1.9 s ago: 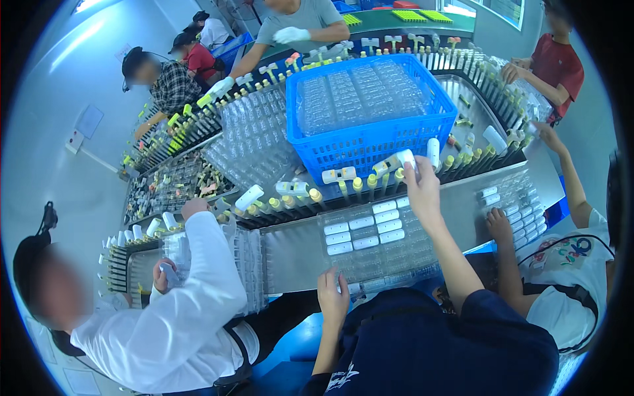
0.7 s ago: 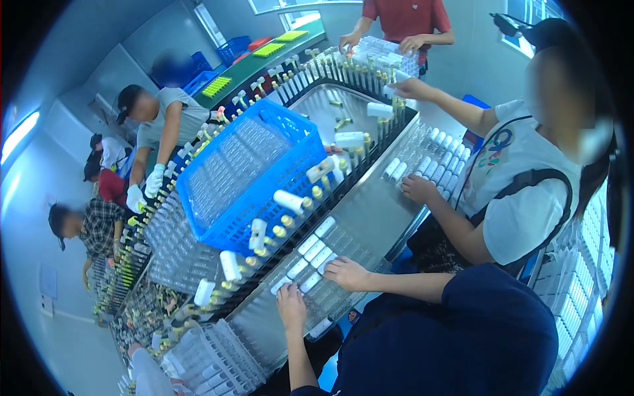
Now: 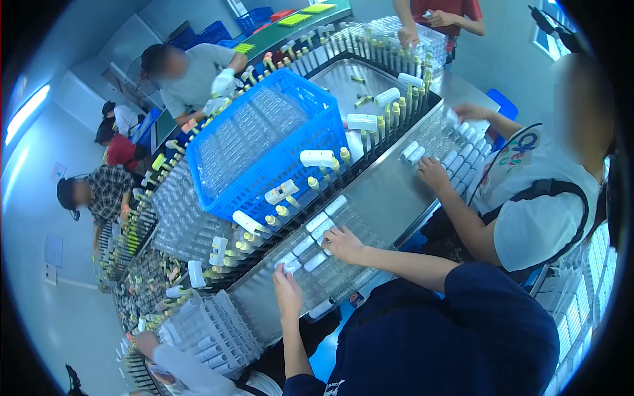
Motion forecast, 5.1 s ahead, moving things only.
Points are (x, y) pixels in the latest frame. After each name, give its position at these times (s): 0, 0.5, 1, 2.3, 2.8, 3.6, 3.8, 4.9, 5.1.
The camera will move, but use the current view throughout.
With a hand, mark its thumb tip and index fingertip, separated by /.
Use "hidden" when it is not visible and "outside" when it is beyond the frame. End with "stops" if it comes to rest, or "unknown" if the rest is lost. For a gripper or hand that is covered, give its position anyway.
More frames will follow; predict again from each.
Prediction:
white plastic shell: hidden (311, 258) (312, 263) (317, 261) (315, 261) (299, 159) (285, 176) hidden hidden
white plastic shell: (329, 249) (357, 237) (411, 124) hidden hidden hidden hidden hidden hidden
white plastic shell: (325, 238) (325, 238) (325, 238) (325, 238) (328, 239) (370, 193) (375, 152) hidden hidden
left hand: (290, 274)/(283, 265) (315, 253)/(306, 246) (316, 257)/(314, 256) (317, 257)/(317, 259) (317, 257)/(312, 253) (308, 159)/(296, 163) (294, 176)/(276, 172) (290, 263)/(286, 254) (289, 265)/(284, 256)
right hand: (334, 250)/(326, 246) (355, 241)/(356, 231) (402, 118)/(409, 120) (283, 193)/(277, 176) (335, 241)/(328, 234) (371, 200)/(372, 188) (372, 160)/(375, 145) (335, 212)/(331, 205) (333, 206)/(330, 197)

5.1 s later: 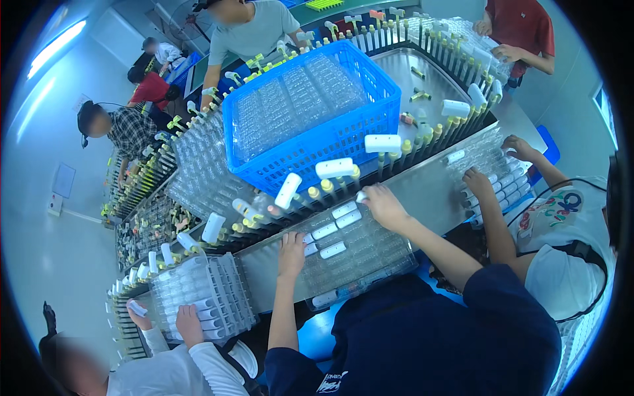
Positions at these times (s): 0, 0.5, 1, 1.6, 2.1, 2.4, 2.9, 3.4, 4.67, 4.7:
white plastic shell: (362, 197) (370, 130) (321, 146) hidden hidden hidden hidden hidden hidden hidden
white plastic shell: (309, 249) (316, 241) (299, 263) (271, 267) (344, 215) (313, 232) (329, 249) (327, 249) stops
white plastic shell: (332, 250) (332, 250) (332, 250) (342, 240) (349, 233) (354, 228) (450, 126) (404, 118) hidden hidden
white plastic shell: (348, 219) (348, 219) (348, 219) (348, 219) (348, 219) (348, 219) (348, 219) (348, 219) (374, 227) (376, 230)
left hand: (305, 245)/(302, 235) (310, 248)/(305, 234) (299, 269)/(291, 257) (275, 267)/(265, 256) (342, 221)/(331, 205) (319, 231)/(308, 222) (331, 249)/(322, 242) (330, 248)/(324, 244) (322, 247)/(321, 244) (323, 247)/(321, 243)
right hand: (366, 199)/(365, 189) (366, 135)/(374, 127) (316, 154)/(327, 148) (298, 252)/(282, 237) (326, 251)/(317, 239) (359, 235)/(359, 225) (448, 121)/(452, 124) (400, 126)/(412, 116) (366, 225)/(370, 217) (367, 228)/(371, 219)

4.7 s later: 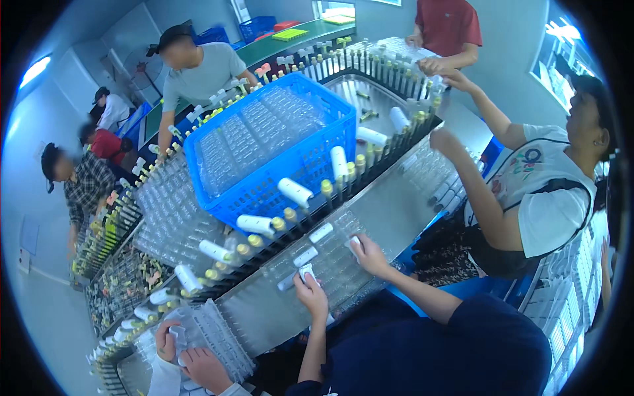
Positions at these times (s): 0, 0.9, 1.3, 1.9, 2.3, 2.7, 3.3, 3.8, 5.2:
white plastic shell: (307, 273) (311, 271) (313, 269) (311, 273) (308, 272) (307, 273) (363, 226) (309, 167) hidden
white plastic shell: (356, 244) (398, 137) (357, 143) (283, 192) hidden hidden hidden hidden hidden
white plastic shell: (305, 256) (305, 256) (305, 256) (305, 256) (305, 256) (302, 258) (379, 259) (416, 239) hidden
left hand: (306, 273)/(303, 271) (313, 272)/(307, 269) (315, 270)/(309, 267) (313, 272)/(306, 269) (309, 273)/(305, 270) (306, 273)/(303, 270) (366, 229)/(355, 218) (316, 160)/(303, 165) (332, 324)/(323, 313)
right hand: (346, 244)/(348, 236) (387, 134)/(392, 132) (355, 138)/(362, 138) (281, 207)/(280, 177) (315, 256)/(309, 247) (311, 260)/(303, 248) (386, 259)/(379, 265) (420, 235)/(413, 241) (308, 247)/(292, 232)

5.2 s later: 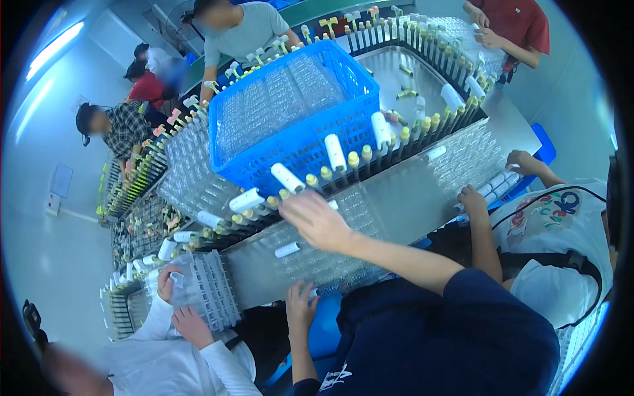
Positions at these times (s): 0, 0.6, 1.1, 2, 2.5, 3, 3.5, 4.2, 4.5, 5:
white plastic shell: (332, 205) (318, 211) (360, 213) (430, 172) (448, 101) (406, 110) (345, 143) hidden hidden hidden
white plastic shell: (287, 249) (287, 249) (287, 249) hidden hidden (287, 248) (286, 250) (316, 238) (297, 232) (251, 249)
white plastic shell: (313, 294) (310, 240) (319, 143) hidden hidden hidden hidden hidden hidden hidden
clear plastic tray: (329, 247) (329, 247) (329, 247) (329, 247) (329, 247) (329, 247) (329, 247) (327, 243) (321, 241) (350, 260)
left hand: (317, 298)/(311, 285) (315, 244)/(302, 227) (327, 146)/(312, 133) (299, 238)/(294, 235) (298, 238)/(295, 234) (281, 247)/(281, 241) (288, 255)/(285, 246) (317, 241)/(309, 229) (301, 233)/(291, 225) (256, 246)/(249, 244)
right hand: (303, 222)/(288, 206) (320, 215)/(318, 204) (365, 217)/(366, 205) (427, 173)/(430, 166) (452, 107)/(442, 91) (408, 118)/(396, 103) (358, 155)/(344, 134) (351, 281)/(346, 266) (362, 292)/(348, 263) (392, 308)/(380, 278)

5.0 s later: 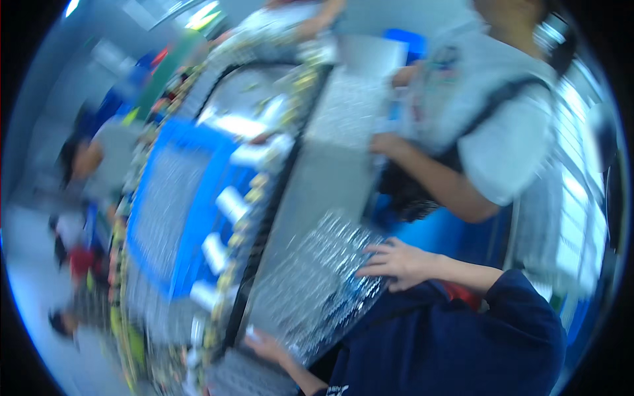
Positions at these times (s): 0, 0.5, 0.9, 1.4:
white plastic shell: (253, 334) (289, 265) (296, 262) (287, 264)
clear plastic tray: (322, 282) (506, 291) (558, 335) (544, 318)
left hand: (255, 327)/(249, 330) (286, 262)/(274, 260) (292, 257)/(280, 253) (284, 259)/(273, 254)
right hand: (390, 285)/(357, 275) (507, 363)/(528, 322) (533, 381)/(553, 369) (526, 336)/(536, 334)

